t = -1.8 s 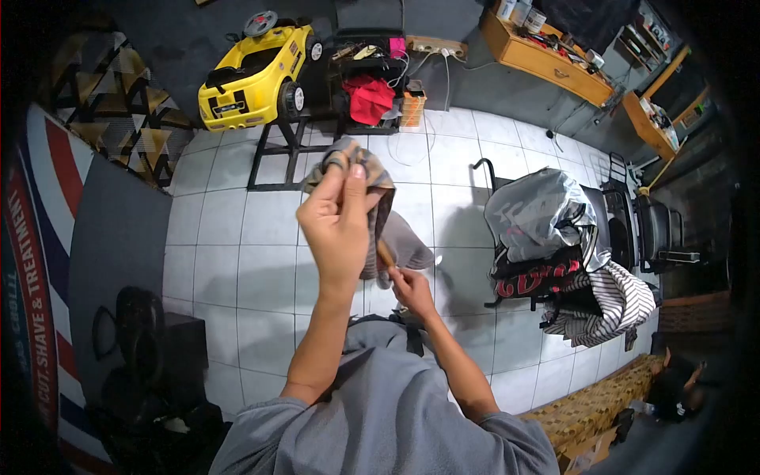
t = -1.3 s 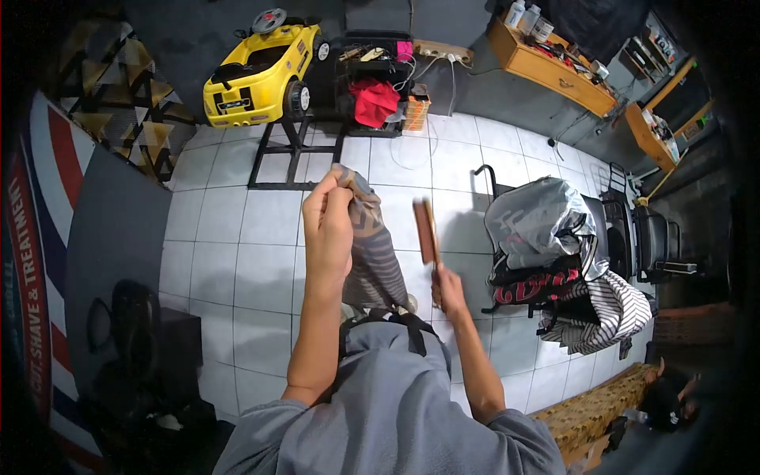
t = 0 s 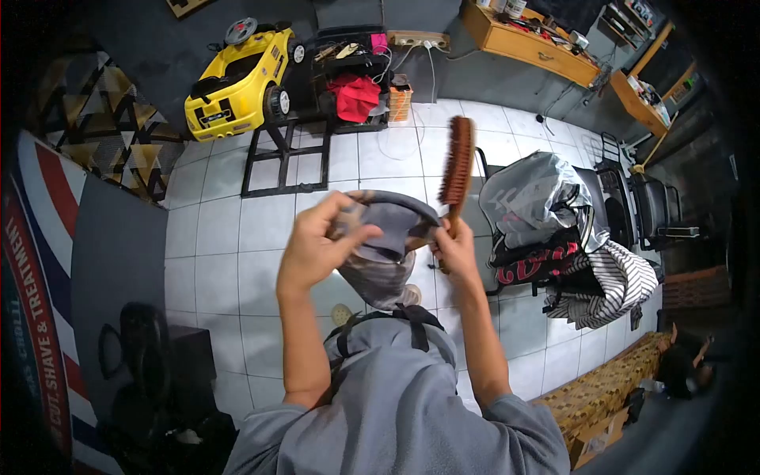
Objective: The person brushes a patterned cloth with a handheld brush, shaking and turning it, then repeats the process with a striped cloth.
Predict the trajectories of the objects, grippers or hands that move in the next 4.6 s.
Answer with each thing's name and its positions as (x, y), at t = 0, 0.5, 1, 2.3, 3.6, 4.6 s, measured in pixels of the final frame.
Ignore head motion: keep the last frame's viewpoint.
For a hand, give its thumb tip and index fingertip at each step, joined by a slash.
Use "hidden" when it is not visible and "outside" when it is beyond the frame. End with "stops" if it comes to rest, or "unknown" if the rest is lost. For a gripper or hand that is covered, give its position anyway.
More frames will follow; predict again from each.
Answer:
gray and gold patterned cloth: (382, 243) (400, 233) (423, 226) (369, 221) (378, 241) (389, 261)
wooden hand brush: (457, 176) (507, 165) (531, 152) hidden (432, 300) (433, 258)
left hand: (374, 229)/(353, 221) (339, 201)/(350, 189) (407, 202)/(391, 222) (353, 186)/(350, 163) (365, 213)/(374, 188) (374, 247)/(385, 232)
right hand: (431, 230)/(444, 228) (485, 212)/(484, 217) (512, 207)/(496, 213) (401, 258)/(400, 275) (434, 305)/(445, 308) (434, 276)/(444, 287)

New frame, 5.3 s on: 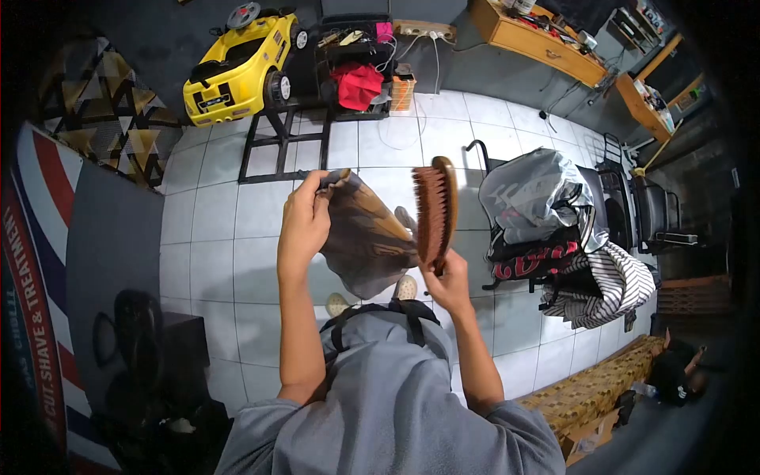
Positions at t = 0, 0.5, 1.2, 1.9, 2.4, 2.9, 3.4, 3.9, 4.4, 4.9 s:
gray and gold patterned cloth: (362, 235) (367, 214) (372, 227) (358, 279) (380, 248) (406, 247) (387, 244) (397, 232) (380, 234) (402, 231)
wooden hand brush: (436, 217) (366, 249) (413, 206) (350, 225) (468, 165) (501, 160) (393, 263) (453, 200) (408, 278) (449, 203)
left hand: (324, 196)/(330, 179) (320, 175)/(331, 167) (342, 221)/(335, 211) (293, 264)/(302, 262) (314, 196)/(301, 183) (393, 198)/(388, 224) (386, 183)/(380, 214) (394, 186)/(400, 200) (356, 182)/(370, 192) (401, 185)/(407, 198)
right hand: (424, 264)/(428, 257) (402, 291)/(410, 287) (399, 262)/(412, 244) (390, 278)/(378, 262) (468, 233)/(470, 224) (496, 195)/(482, 215) (399, 274)/(405, 281) (457, 232)/(440, 257) (409, 283)/(420, 289) (454, 244)/(428, 266)

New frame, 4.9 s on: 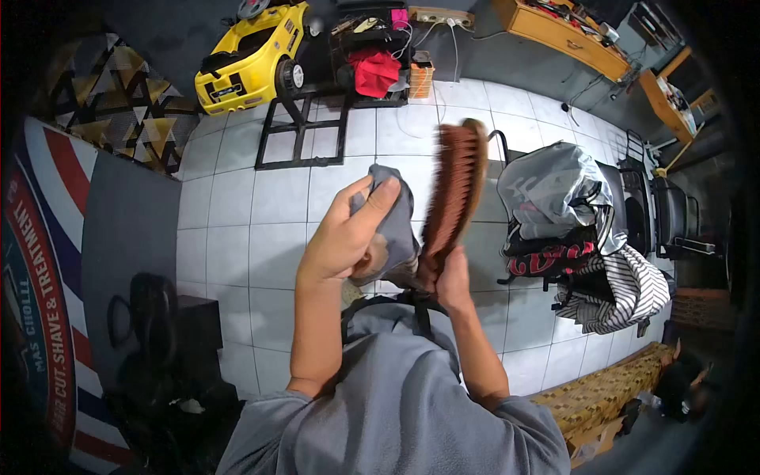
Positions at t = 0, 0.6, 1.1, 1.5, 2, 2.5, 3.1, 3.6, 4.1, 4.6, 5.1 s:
gray and gold patterned cloth: (392, 232) (342, 232) (360, 242) (315, 237) (344, 184) (346, 228) (357, 256) (370, 251) (323, 224) (348, 216) (299, 214)
wooden hand brush: (452, 199) (432, 253) (431, 262) (430, 269) (409, 192) (416, 211) (428, 203) (439, 195) (426, 187) (407, 176) (427, 277)
left hand: (391, 183)/(399, 197) (313, 170)/(329, 179) (367, 202)/(379, 219) (282, 173)/(306, 191) (365, 227)/(377, 235) (331, 182)/(350, 187) (354, 207)/(364, 222) (373, 208)/(376, 220) (296, 161)/(309, 179) (331, 161)/(335, 164) (251, 159)/(256, 157)
right hand: (456, 244)/(429, 264) (439, 265)/(448, 278) (402, 234)/(396, 259) (434, 277)/(444, 290) (429, 220)/(406, 247) (429, 246)/(424, 259) (417, 279)/(417, 279) (450, 221)/(427, 231) (424, 284)/(432, 290) (410, 231)/(396, 240) (430, 278)/(441, 289)

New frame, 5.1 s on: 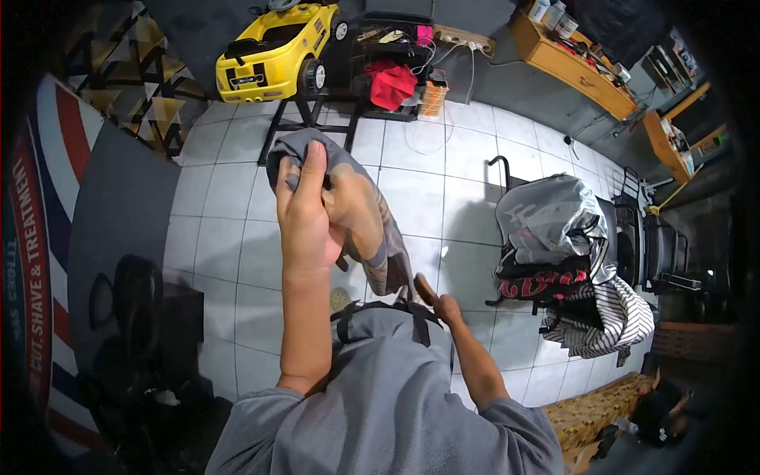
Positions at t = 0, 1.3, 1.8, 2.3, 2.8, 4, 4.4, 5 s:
gray and gold patterned cloth: (356, 214) (373, 179) (367, 205) (392, 226) (404, 243) (382, 244) (371, 223) (377, 181)
wooden hand brush: (426, 291) (432, 193) (429, 185) (426, 178) (452, 159) (446, 206) (394, 269) (431, 183)
left hand: (315, 149)/(319, 148) (351, 161)/(349, 160) (301, 173)/(307, 162) (391, 183)/(375, 200) (408, 271)/(374, 261) (364, 169)/(376, 202) (340, 154)/(358, 175) (359, 158)/(382, 163)
right hand: (430, 292)/(438, 304) (427, 244)/(409, 248) (421, 291)/(426, 297) (416, 243)/(424, 229) (441, 217)/(448, 211) (455, 232)/(439, 247) (396, 272)/(401, 278) (419, 240)/(399, 246)

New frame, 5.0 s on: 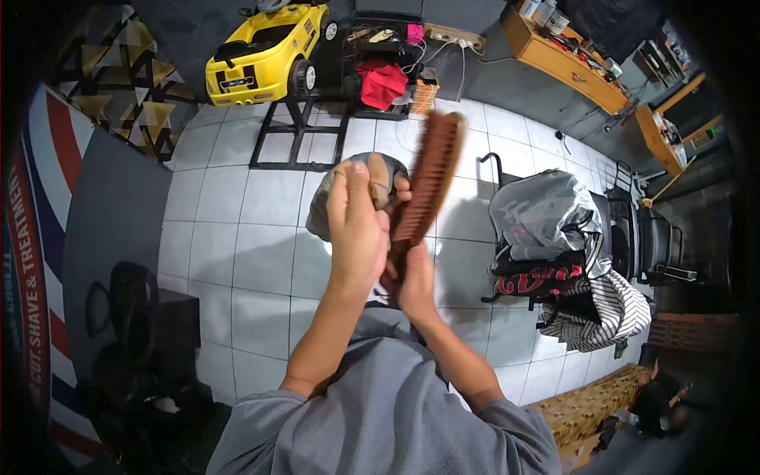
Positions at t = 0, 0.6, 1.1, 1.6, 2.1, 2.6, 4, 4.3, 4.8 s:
gray and gold patterned cloth: (374, 184) (370, 223) (378, 244) (371, 258) (333, 278) (314, 272) (374, 259) (383, 265) (383, 245)
wooden hand brush: (427, 184) (423, 219) (441, 178) (428, 182) (419, 211) (378, 222) (445, 252) (480, 222) (425, 282)
left hand: (355, 162)/(379, 166) (357, 172)/(378, 186) (355, 205)/(363, 225) (350, 247)/(346, 236) (315, 254)/(284, 248) (276, 223)/(280, 205) (297, 229)/(306, 222) (304, 223)/(304, 218) (331, 301)/(329, 288)
right hand: (417, 242)/(396, 248) (406, 253)/(418, 261) (421, 240)/(420, 228) (416, 241)/(420, 239) (403, 271)/(406, 268) (362, 292)/(378, 282) (464, 295)/(465, 287) (491, 265)/(494, 261) (448, 317)/(444, 311)

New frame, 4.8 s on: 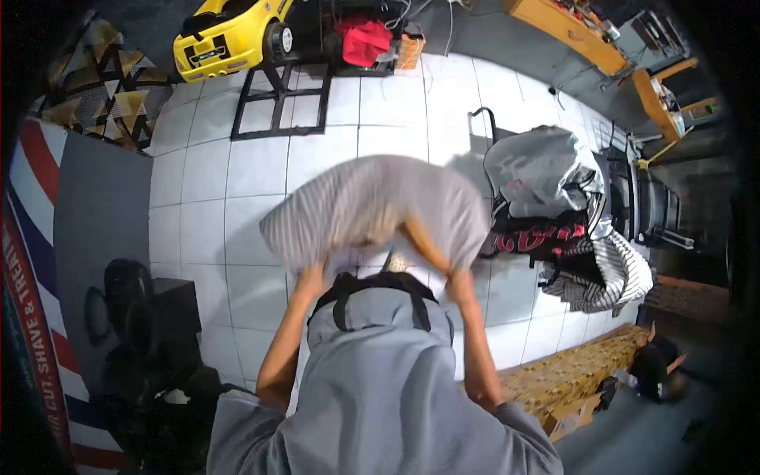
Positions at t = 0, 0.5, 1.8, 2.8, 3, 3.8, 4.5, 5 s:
gray and gold patterned cloth: (378, 208) (382, 230) (381, 217) (398, 248) (412, 247) (381, 224) (379, 252) (396, 200)
wooden hand brush: (425, 245) (553, 190) (417, 247) (503, 175) (537, 182) (458, 200) (454, 226) (607, 229)
left hand: (328, 273)/(325, 258) (283, 208)/(279, 174) (314, 276)/(316, 268) (371, 238)/(375, 243) (385, 268)/(389, 236) (417, 254)/(421, 226) (306, 253)/(316, 226) (279, 144)/(269, 113)
right hand: (451, 280)/(447, 274) (508, 213)/(513, 197) (445, 280)/(442, 270) (464, 240)/(452, 228) (489, 237)/(477, 224) (418, 250)/(431, 233) (467, 271)/(470, 259) (549, 207)/(560, 188)

